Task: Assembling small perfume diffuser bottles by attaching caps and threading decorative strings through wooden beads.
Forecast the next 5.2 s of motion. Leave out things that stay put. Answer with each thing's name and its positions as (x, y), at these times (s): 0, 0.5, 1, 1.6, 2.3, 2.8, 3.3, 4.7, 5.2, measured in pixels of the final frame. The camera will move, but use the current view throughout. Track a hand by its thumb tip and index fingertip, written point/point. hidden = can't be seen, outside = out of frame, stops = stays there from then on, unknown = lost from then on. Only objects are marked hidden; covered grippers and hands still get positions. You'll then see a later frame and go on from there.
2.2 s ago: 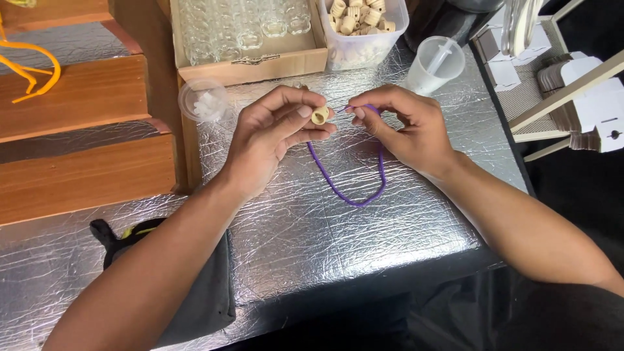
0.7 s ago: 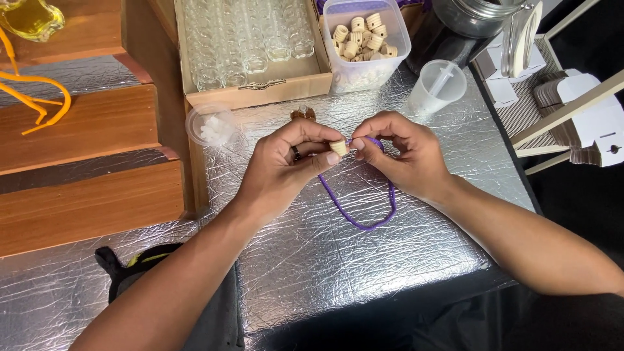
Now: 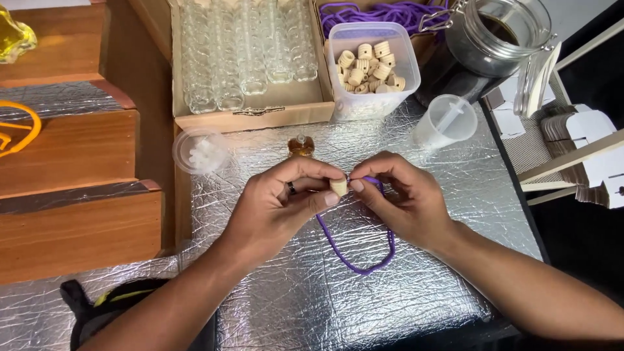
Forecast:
wooden bead cap: (338, 186) (336, 181) (336, 185) (334, 187) (331, 186) (328, 191) (326, 187) (326, 196) (327, 198)
left hand: (336, 200)/(341, 174) (334, 197)/(338, 169) (335, 200)/(338, 174) (334, 202)/(334, 180) (331, 198)/(334, 180) (325, 209)/(329, 185) (318, 201)/(319, 179) (323, 211)/(325, 184) (324, 212)/(326, 184)
right hand: (355, 186)/(353, 175) (360, 182)/(349, 167) (356, 184)/(345, 172) (348, 197)/(343, 183) (348, 196)/(347, 189) (343, 194)/(335, 187) (334, 192)/(322, 184) (338, 194)/(323, 187) (340, 192)/(326, 192)

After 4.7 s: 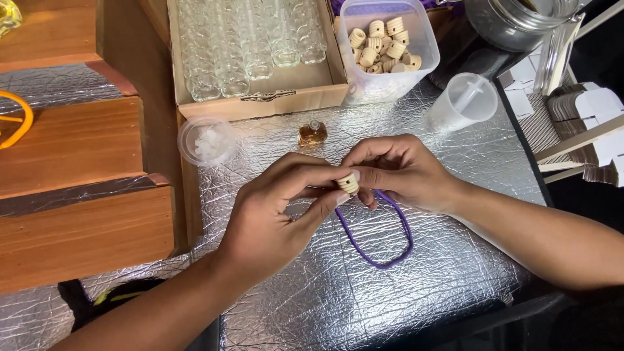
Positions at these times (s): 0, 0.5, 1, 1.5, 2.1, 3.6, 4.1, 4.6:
wooden bead cap: (348, 183) (349, 185) (344, 181) (334, 173) (334, 174) (336, 173) (332, 171) (336, 184)
left hand: (345, 200)/(348, 171) (346, 201)/(350, 171) (342, 197)/(346, 168) (333, 186)/(335, 157) (329, 184)/(325, 170) (328, 185)/(324, 174) (323, 179)/(325, 174) (325, 187)/(326, 185)
right hand: (357, 181)/(340, 175) (359, 179)/(344, 179) (356, 178)/(343, 179) (352, 181)/(334, 165) (345, 194)/(344, 168) (350, 174)/(346, 179) (348, 180)/(344, 179) (339, 202)/(336, 172)

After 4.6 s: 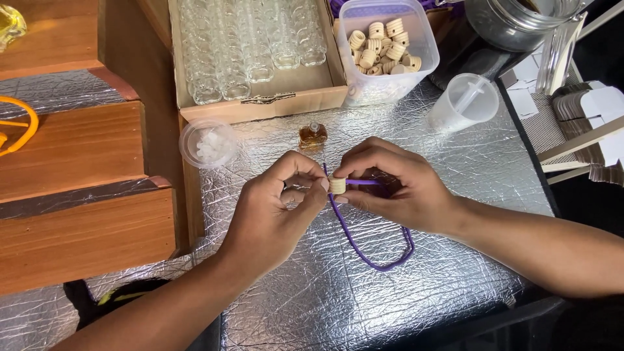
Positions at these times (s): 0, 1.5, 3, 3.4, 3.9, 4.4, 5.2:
wooden bead cap: (337, 185) (348, 164) (358, 149) (358, 153) (351, 171) (355, 159) (360, 150)
purple string: (384, 268) (389, 259) (396, 235) (398, 234) (398, 239) (398, 228) (398, 213)
left hand: (326, 189)/(327, 187) (331, 190)/(338, 164) (338, 218)/(344, 146) (339, 204)/(346, 156) (337, 193)/(342, 171) (339, 198)/(346, 159) (344, 206)/(346, 147)
right hand: (340, 204)/(337, 174) (352, 178)/(348, 153) (357, 162)/(356, 137) (359, 165)/(356, 140) (353, 184)/(350, 160) (355, 170)/(354, 147) (359, 163)/(358, 139)

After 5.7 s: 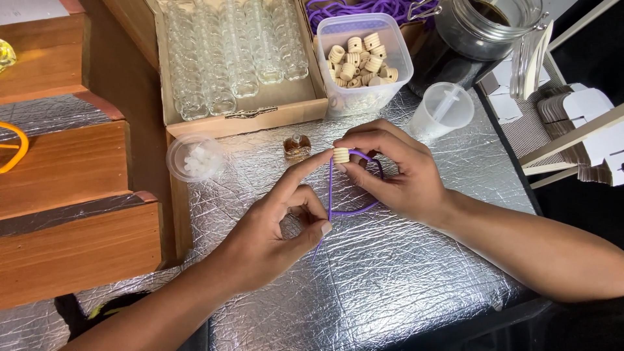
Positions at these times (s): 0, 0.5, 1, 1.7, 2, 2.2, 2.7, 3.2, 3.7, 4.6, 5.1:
wooden bead cap: (341, 155) (342, 154) (329, 187) (284, 158) (282, 157) (287, 160) (321, 188) (323, 171) (324, 166) (332, 154) (332, 154)
purple string: (372, 205) (369, 196) (322, 241) (325, 188) (315, 181) (319, 182) (346, 195) (346, 178) (343, 169) (349, 156) (348, 154)
left hand: (333, 228)/(326, 149) (337, 241)/(325, 147) (315, 203)/(313, 177) (283, 171)/(282, 146) (282, 170)/(279, 144) (288, 173)/(287, 146) (321, 202)/(310, 185) (313, 193)/(313, 171) (311, 192)/(315, 165) (321, 203)/(323, 152) (319, 206)/(320, 149)
right hand: (341, 168)/(338, 144) (342, 166)/(338, 142) (331, 201)/(327, 177) (355, 220)/(341, 208) (333, 225)/(332, 215) (333, 213)/(325, 207) (327, 211)/(318, 180) (326, 190)/(322, 161) (328, 180)/(321, 155) (333, 167)/(333, 145) (332, 167)/(331, 145)

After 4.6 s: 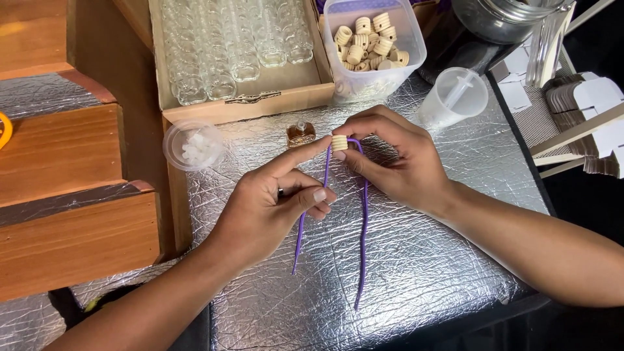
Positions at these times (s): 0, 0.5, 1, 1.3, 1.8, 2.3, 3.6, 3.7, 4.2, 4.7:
wooden bead cap: (339, 142) (339, 142) (340, 140) (340, 140) (341, 140) (340, 139) (329, 177) (328, 178) (316, 171) (297, 152)
purple string: (357, 144) (356, 143) (357, 142) (356, 142) (357, 142) (357, 142) (350, 197) (350, 198) (338, 197) (320, 177)
left hand: (328, 194)/(329, 140) (325, 197)/(326, 138) (325, 201)/(326, 134) (327, 200)/(327, 135) (326, 200)/(325, 134) (327, 203)/(326, 133) (330, 196)/(331, 173) (328, 194)/(330, 170) (322, 184)/(329, 161) (298, 160)/(303, 141)
right hand: (340, 157)/(340, 133) (338, 156)/(338, 133) (340, 154)/(341, 132) (340, 154)/(338, 132) (340, 155)/(340, 132) (341, 153)/(340, 131) (345, 177)/(321, 199) (343, 180)/(310, 191) (338, 187)/(312, 200) (334, 203)/(303, 205)

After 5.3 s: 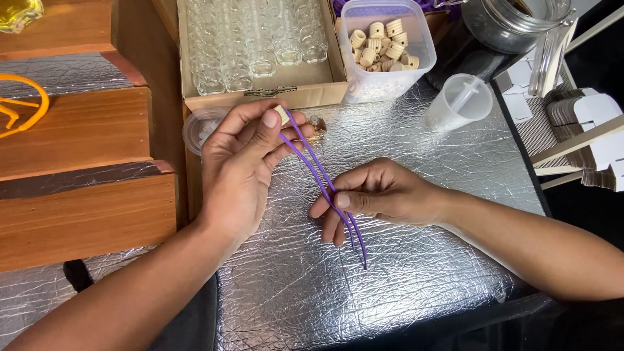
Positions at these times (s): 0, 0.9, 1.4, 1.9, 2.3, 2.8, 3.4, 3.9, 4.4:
wooden bead cap: (280, 115) (327, 163) (347, 157) (354, 143) stops
purple string: (308, 156) (338, 183) (353, 189) (341, 160) (340, 159) (364, 184) (366, 154) (366, 149) (368, 145)
left hand: (274, 121)/(283, 107) (327, 173)/(335, 152) (338, 181)/(337, 176) (338, 183)/(338, 182) (342, 186)/(338, 189) (341, 166)/(344, 159) (335, 157)/(339, 149) (340, 156)/(343, 146) (338, 157)/(347, 141)
right hand: (338, 206)/(312, 212) (355, 177)/(336, 147) (347, 171)/(340, 145) (350, 158)/(349, 133) (350, 158)/(348, 133) (354, 158)/(347, 136) (351, 155)/(347, 133) (352, 154)/(349, 133) (355, 151)/(352, 129)

